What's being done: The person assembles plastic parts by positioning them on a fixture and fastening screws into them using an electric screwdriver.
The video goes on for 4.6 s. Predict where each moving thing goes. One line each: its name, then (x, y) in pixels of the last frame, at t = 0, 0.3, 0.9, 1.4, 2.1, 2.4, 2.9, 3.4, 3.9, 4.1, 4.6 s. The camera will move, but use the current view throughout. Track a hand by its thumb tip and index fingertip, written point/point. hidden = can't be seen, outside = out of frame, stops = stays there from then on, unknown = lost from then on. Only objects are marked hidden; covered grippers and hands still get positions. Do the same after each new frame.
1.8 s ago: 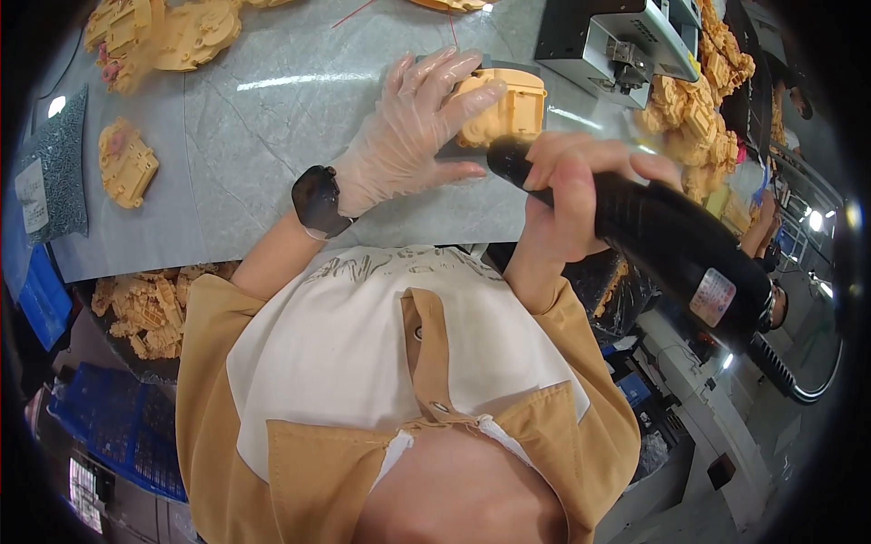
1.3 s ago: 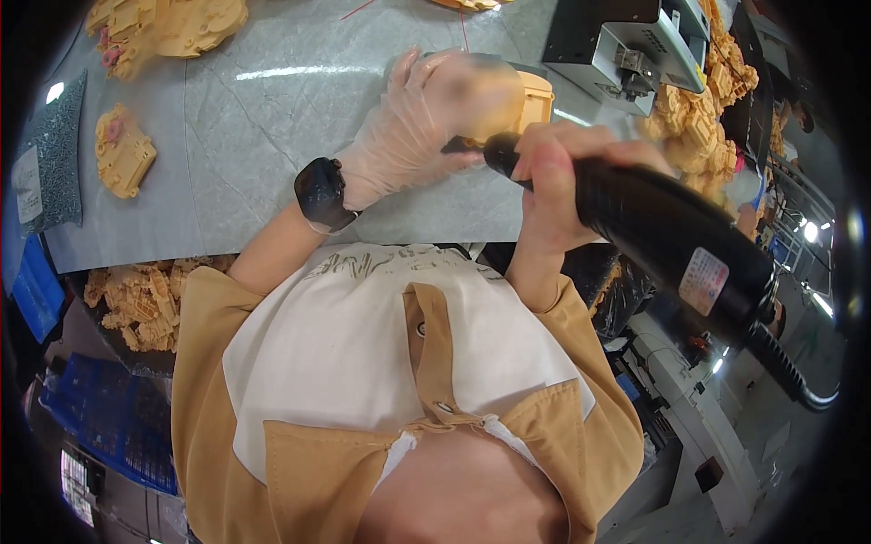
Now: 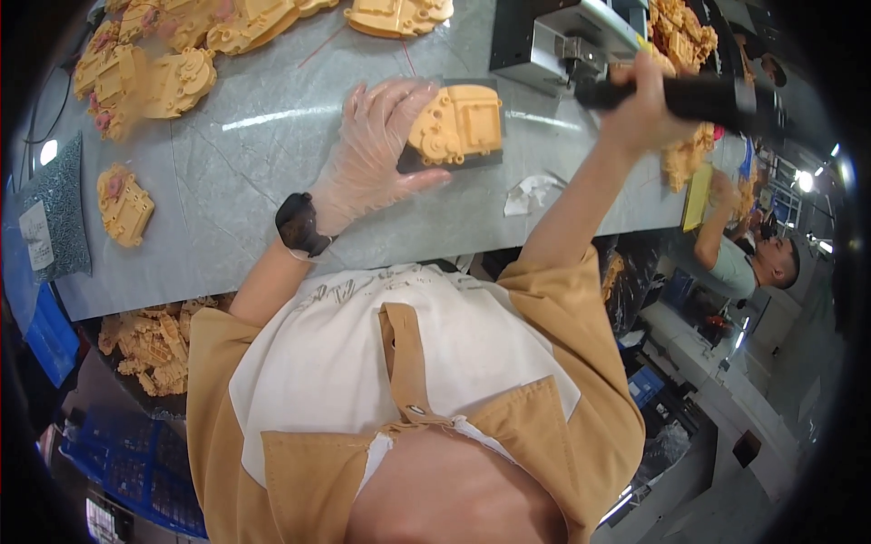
black electric screwdriver: (680, 99) (628, 141) (591, 62) (610, 94) (654, 187) (647, 194) (657, 211) (650, 231) (647, 228) (685, 198) (685, 73)
orange plastic toy housing: (125, 205) (125, 205) (125, 205) (125, 205) (125, 205) (125, 205) (259, 105) (492, 112) (497, 115) (486, 115) (470, 123)
left hand: (439, 180)/(434, 94) (440, 170)/(427, 84) (442, 170)/(430, 87) (448, 157)/(422, 78) (131, 264)/(83, 268) (132, 211)/(105, 172) (229, 128)/(230, 90) (476, 106)/(462, 88) (476, 140)/(528, 88) (461, 158)/(508, 92) (471, 167)/(497, 77)
right hand: (643, 54)/(681, 67) (572, 83)/(644, 70) (485, 24)/(551, 11) (569, 50)/(593, 42) (673, 166)/(685, 145) (659, 175)/(675, 153) (669, 185)/(675, 173) (660, 215)/(679, 196) (658, 209)/(676, 189) (692, 171)/(720, 165) (644, 44)/(657, 54)

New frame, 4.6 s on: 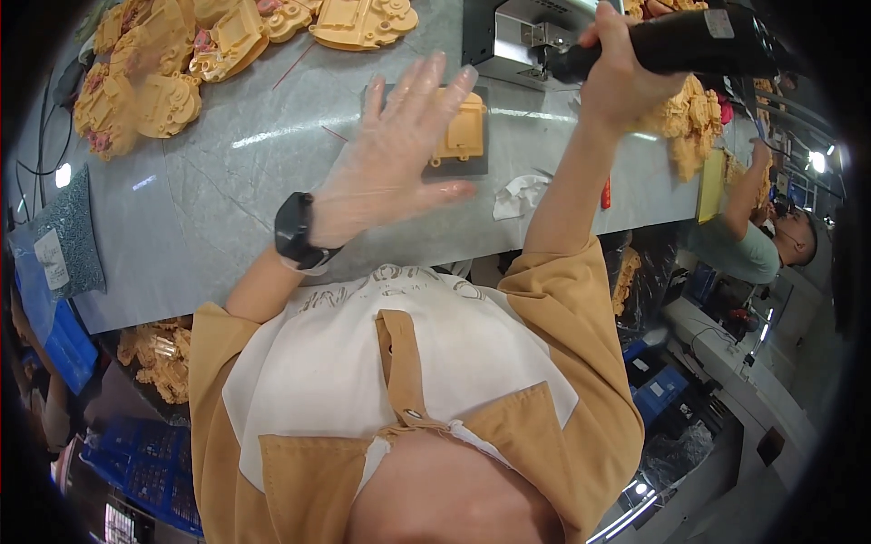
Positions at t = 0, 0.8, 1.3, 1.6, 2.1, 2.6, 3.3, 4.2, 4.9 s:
black electric screwdriver: (667, 45) (608, 185) (596, 191) (588, 179) (673, 101) (581, 197) (545, 196) (627, 161) (630, 174)
left hand: (448, 175)/(460, 78) (422, 179)/(409, 87) (417, 177)/(411, 95) (419, 176)/(419, 102) (426, 181)/(428, 114) stops
right hand: (615, 19)/(633, 29) (550, 135)/(629, 114) (536, 137)/(616, 121) (516, 130)/(599, 120) (658, 58)/(656, 63) (533, 157)/(624, 118) (449, 156)/(532, 126) (585, 119)/(628, 98) (601, 132)/(674, 94)

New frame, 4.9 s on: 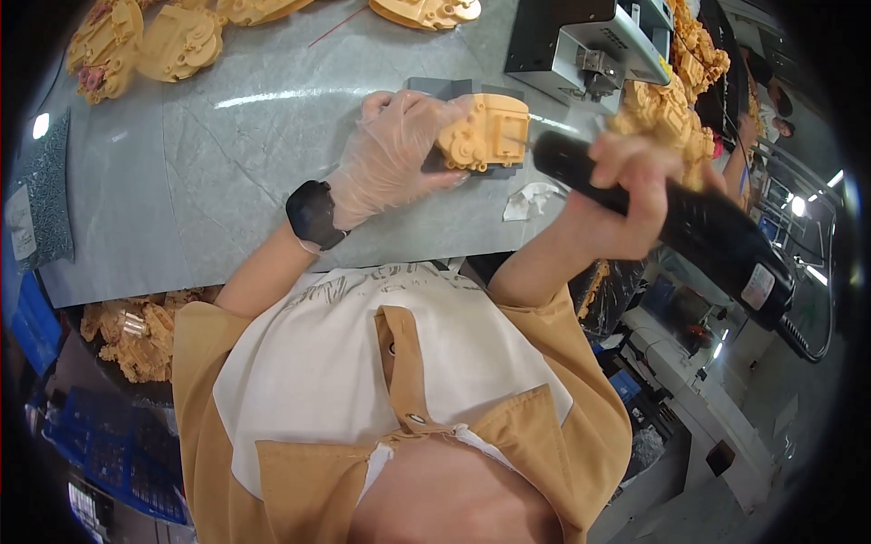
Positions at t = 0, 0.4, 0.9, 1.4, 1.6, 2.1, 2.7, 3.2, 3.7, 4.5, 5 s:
black electric screwdriver: (664, 211) (636, 149) (624, 97) (672, 174) (701, 180) (596, 113) (598, 103) (601, 127) (607, 134) (628, 236) (622, 248)
orange plastic toy housing: (482, 132) (482, 132) (482, 132) (510, 135) (444, 86) hidden hidden hidden hidden hidden hidden
orange plastic toy housing: hidden hidden hidden hidden hidden hidden hidden (119, 30) (119, 30) (128, 47) (142, 66)
left hand: (449, 176)/(463, 105) (447, 178)/(455, 103) (454, 178)/(463, 103) (502, 140)/(466, 82) (449, 107)/(419, 31) (187, 362)/(155, 396) (184, 338)/(166, 344) (152, 302)/(130, 318) (139, 298)/(115, 323) (147, 75)/(111, 40) (130, 98)/(155, 56)
right hand: (651, 173)/(708, 154) (586, 86)/(658, 85) (547, 46)/(620, 45) (696, 156)/(698, 152) (735, 169)/(735, 169) (594, 91)/(610, 24) (576, 65)/(602, 31) (581, 90)/(606, 59) (598, 108)/(617, 75) (623, 216)/(644, 195) (615, 228)/(634, 210)

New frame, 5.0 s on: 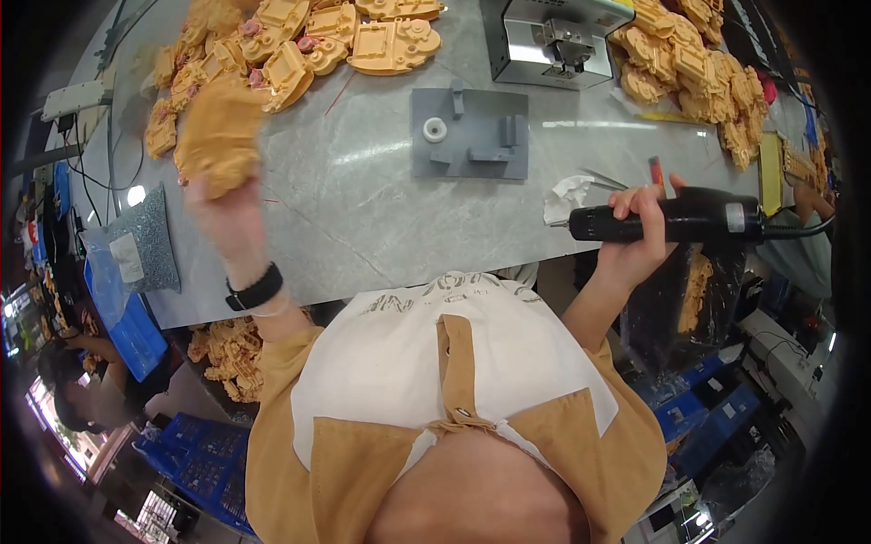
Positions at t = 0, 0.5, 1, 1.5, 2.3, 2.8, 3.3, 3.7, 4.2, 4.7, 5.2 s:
black electric screwdriver: (667, 220) (663, 213) (660, 207) (719, 168) (635, 151) (605, 132) (712, 121) (666, 122) (550, 157) (534, 137) (686, 145)
orange plastic toy housing: (220, 135) (486, 139) (479, 126) (476, 124) (462, 126) stops
orange plastic toy housing: (209, 150) (227, 169) stops
left hand: (196, 172)/(209, 143) (491, 151)/(490, 78) (480, 163)/(499, 86) (491, 165)/(508, 94) (466, 171)/(450, 93) (465, 174)/(446, 95) (465, 175)/(452, 95) (464, 175)/(448, 95) (457, 173)/(446, 94) (456, 173)/(445, 93) (468, 174)/(451, 95)
right hand: (648, 197)/(671, 172) (646, 192)/(668, 166) (638, 184)/(657, 157) (707, 127)/(744, 116) (578, 114)/(652, 73) (515, 111)/(567, 77) (683, 73)/(692, 67) (616, 76)/(674, 49) (491, 140)/(548, 65) (449, 128)/(494, 89) (641, 88)/(713, 71)

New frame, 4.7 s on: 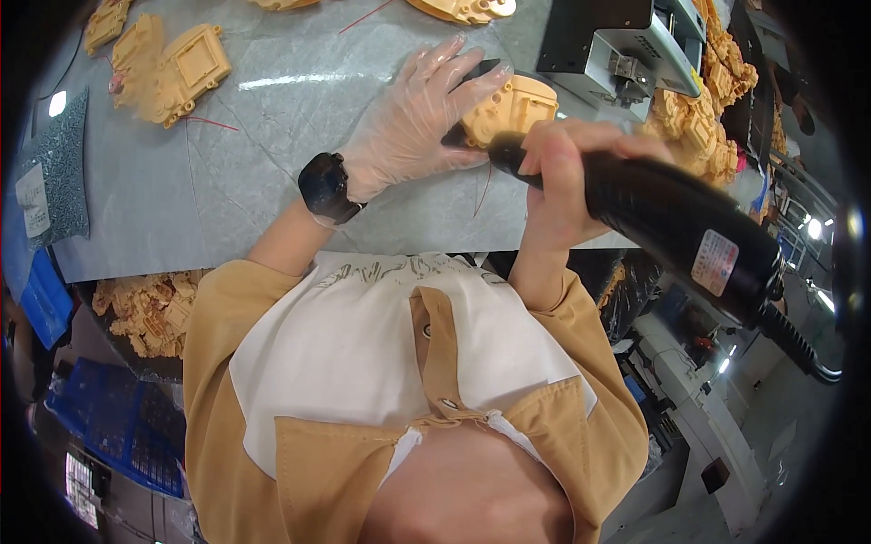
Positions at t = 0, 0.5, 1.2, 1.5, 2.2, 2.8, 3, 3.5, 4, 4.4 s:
black electric screwdriver: (637, 204) (709, 243) (682, 177) (679, 132) (677, 98) (674, 89) (731, 229) (642, 509) (633, 478) (668, 321)
orange plastic toy housing: (509, 113) (509, 113) (509, 113) (509, 113) (509, 113) (509, 113) (509, 113) (258, 153) hidden hidden
orange plastic toy housing: (189, 73) (189, 73) (189, 73) (189, 73) (189, 73) (189, 73) (189, 73) (189, 73) (189, 73) (372, 117)
left hand: (466, 150)/(509, 74) (482, 157)/(513, 78) (481, 158)/(499, 72) (476, 155)/(494, 75) (478, 151)/(496, 74) (486, 149)/(502, 76) (531, 134)/(532, 41) (223, 198)/(227, 124) (188, 112)/(142, 51) (378, 159)/(427, 45)
right hand: (547, 138)/(621, 138) (706, 193)/(750, 204) (653, 115)/(711, 117) (627, 59)/(694, 66) (612, 30)/(672, 39) (596, 29)/(653, 35) (754, 232)/(789, 206) outside outside (637, 328)/(691, 306)

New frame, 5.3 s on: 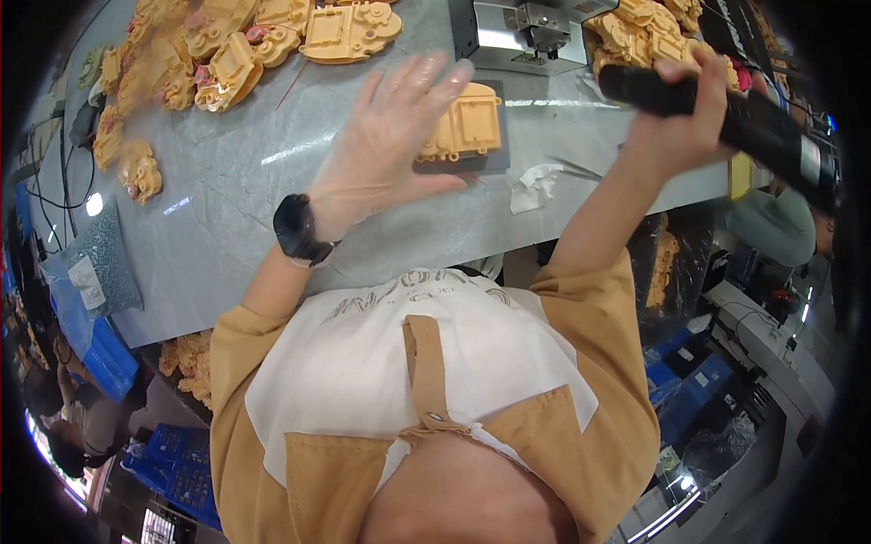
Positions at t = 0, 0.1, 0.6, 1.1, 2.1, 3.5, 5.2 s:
black electric screwdriver: (721, 118) (700, 61) (631, 174) (625, 174) (612, 150) (550, 158) (562, 54)
left hand: (450, 177)/(467, 82) (436, 184)/(422, 86) (446, 173)/(439, 89) (438, 169)/(437, 96) (433, 170)/(426, 107) (436, 168)/(432, 103) (444, 169)/(425, 92)
right hand: (710, 70)/(751, 72) (671, 8)/(718, 15) (587, 136)/(668, 95) (578, 128)/(648, 98) (542, 109)/(605, 87) (460, 126)/(520, 68) (470, 20)/outside

